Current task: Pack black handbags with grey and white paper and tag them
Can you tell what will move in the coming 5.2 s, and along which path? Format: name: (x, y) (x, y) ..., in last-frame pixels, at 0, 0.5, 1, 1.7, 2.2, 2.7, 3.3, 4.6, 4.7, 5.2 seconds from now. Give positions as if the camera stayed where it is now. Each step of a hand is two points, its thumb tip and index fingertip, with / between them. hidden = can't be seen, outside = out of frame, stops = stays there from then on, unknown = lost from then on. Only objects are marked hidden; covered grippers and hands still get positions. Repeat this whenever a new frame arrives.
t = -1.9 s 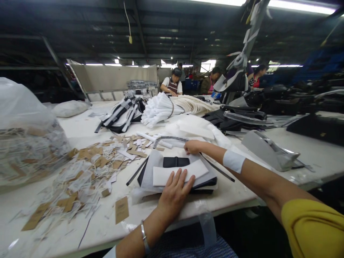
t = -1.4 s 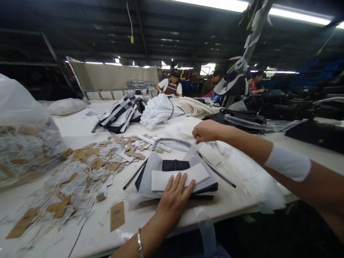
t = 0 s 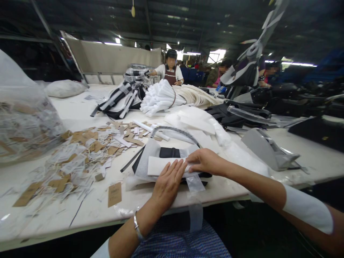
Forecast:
translucent white paper strip: (193, 177) (187, 154) (183, 141) (184, 140) (185, 137) (191, 154) (192, 161) (189, 159) stops
left hand: (177, 176)/(186, 163) (178, 175)/(188, 162) (178, 176)/(188, 165) (178, 175)/(188, 165) (178, 175)/(188, 165) (180, 176)/(188, 165) (179, 176)/(188, 165) (186, 181)/(193, 171) stops
right hand: (188, 171)/(185, 165) (185, 146)/(184, 145) (183, 134)/(180, 135) (185, 130)/(184, 129) (186, 124)/(186, 125) (195, 162)/(192, 164) (200, 175)/(192, 174) (185, 155)/(188, 157) (185, 155)/(189, 157) (184, 154)/(180, 149)

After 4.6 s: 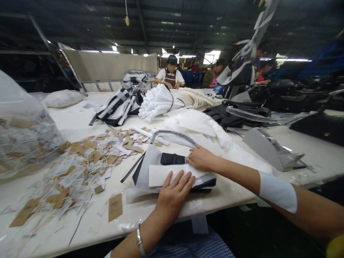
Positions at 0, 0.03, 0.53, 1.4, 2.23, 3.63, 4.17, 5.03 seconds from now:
translucent white paper strip: (191, 165) (191, 165) (191, 165) (196, 165) (205, 233) (196, 180) (197, 176) (196, 173)
left hand: (189, 190)/(195, 178) (189, 189)/(195, 178) (188, 189)/(195, 179) (184, 187)/(195, 178) (181, 187)/(195, 178) (186, 189)/(193, 181) (189, 190)/(197, 183) (180, 187)/(198, 181)
right hand: (186, 161)/(189, 162) (186, 161)/(191, 162) (185, 159)/(181, 154) (206, 157)/(196, 153) (217, 236)/(202, 229) (194, 172)/(198, 172) (194, 167)/(194, 162) (285, 138)/(286, 145)

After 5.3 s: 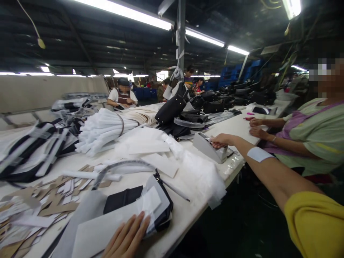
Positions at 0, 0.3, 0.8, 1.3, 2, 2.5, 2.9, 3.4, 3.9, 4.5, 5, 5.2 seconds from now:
translucent white paper strip: (149, 205) (149, 204) (148, 203) (148, 204) (147, 205) (148, 217) (148, 216) (148, 213) (147, 212) (141, 209) (143, 210) (144, 210)
piece of clear tape: (213, 142) (215, 139) (236, 152) (237, 161) (155, 228) (146, 215) (147, 216) (147, 210) (145, 207) (147, 195) (147, 200) (148, 200)
right hand: (207, 140)/(212, 145) (212, 136)/(215, 141) (234, 148)/(236, 152) (239, 161)/(237, 160) (157, 240)/(164, 230) (145, 211)/(147, 207) (144, 214)/(146, 203) (143, 213)/(145, 195) (143, 211)/(144, 195) (144, 189)/(146, 182) (142, 202)/(139, 187) (141, 198)/(140, 188)

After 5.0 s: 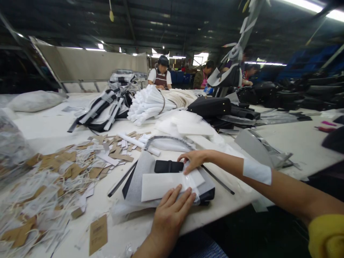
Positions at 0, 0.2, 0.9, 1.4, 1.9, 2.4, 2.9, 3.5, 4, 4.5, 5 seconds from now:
black handbag with grey paper and white padding: (169, 184) (169, 184) (169, 184) (169, 184) (172, 181) (175, 181) (176, 182) (175, 181) stops
translucent white paper strip: (191, 183) (191, 182) (192, 182) (194, 186) (192, 184) (198, 180) (198, 180) (198, 178) stops
left hand: (188, 206)/(195, 195) (188, 206)/(195, 193) (187, 204)/(196, 195) (178, 205)/(192, 196) (148, 195)/(160, 184) (153, 204)/(167, 190) (155, 203)/(167, 189) (160, 209)/(167, 191) (156, 208)/(169, 193) stops
right hand: (185, 176)/(178, 163) (183, 172)/(179, 164) (182, 164)/(179, 156) (199, 203)/(188, 184) (197, 203)/(188, 185) (212, 204)/(205, 190) (190, 211)/(190, 205) (176, 205)/(184, 210) (206, 192)/(198, 187) (202, 168)/(200, 167) (199, 171)/(199, 171)

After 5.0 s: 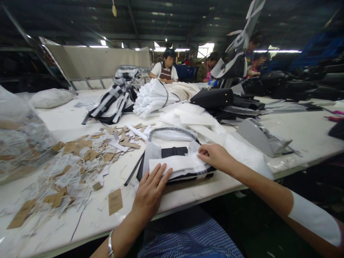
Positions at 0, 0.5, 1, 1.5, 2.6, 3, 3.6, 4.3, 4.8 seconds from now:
black handbag with grey paper and white padding: (176, 163) (176, 163) (178, 163) (169, 156) (170, 158) (167, 150) (169, 150) (177, 161) (178, 167)
translucent white paper strip: (197, 161) (193, 157) (201, 164) (199, 147) (199, 149) (185, 140) (187, 145) (192, 156) (196, 167)
translucent white paper strip: hidden hidden hidden hidden (232, 211) (192, 209) (182, 198) (179, 217) (163, 150)
left hand: (160, 183)/(170, 170) (161, 181)/(170, 171) (159, 183)/(170, 170) (158, 177)/(161, 162) (159, 177)/(163, 163) (154, 174)/(152, 159) (154, 176)/(157, 160) (166, 180)/(174, 170) (168, 186)/(176, 175)
right hand: (199, 155)/(199, 155) (192, 179)/(178, 169) (186, 191)/(182, 185) (182, 187)/(181, 180) (224, 177)/(218, 174) (192, 213)/(185, 185) (170, 159)/(166, 158) (177, 149)/(172, 149) (159, 145)/(161, 146)

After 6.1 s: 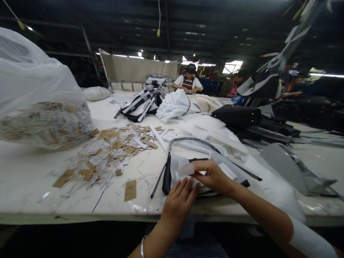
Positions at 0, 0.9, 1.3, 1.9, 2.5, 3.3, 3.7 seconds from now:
translucent white paper strip: (185, 171) (187, 183) (188, 179) (181, 152) (179, 150) (179, 158) (179, 160)
right hand: (189, 174)/(182, 174) (186, 174)/(182, 167) (186, 176)/(184, 175) (182, 148)/(181, 144) (182, 144)/(180, 141) (184, 155)/(179, 150) (184, 161)/(180, 154)

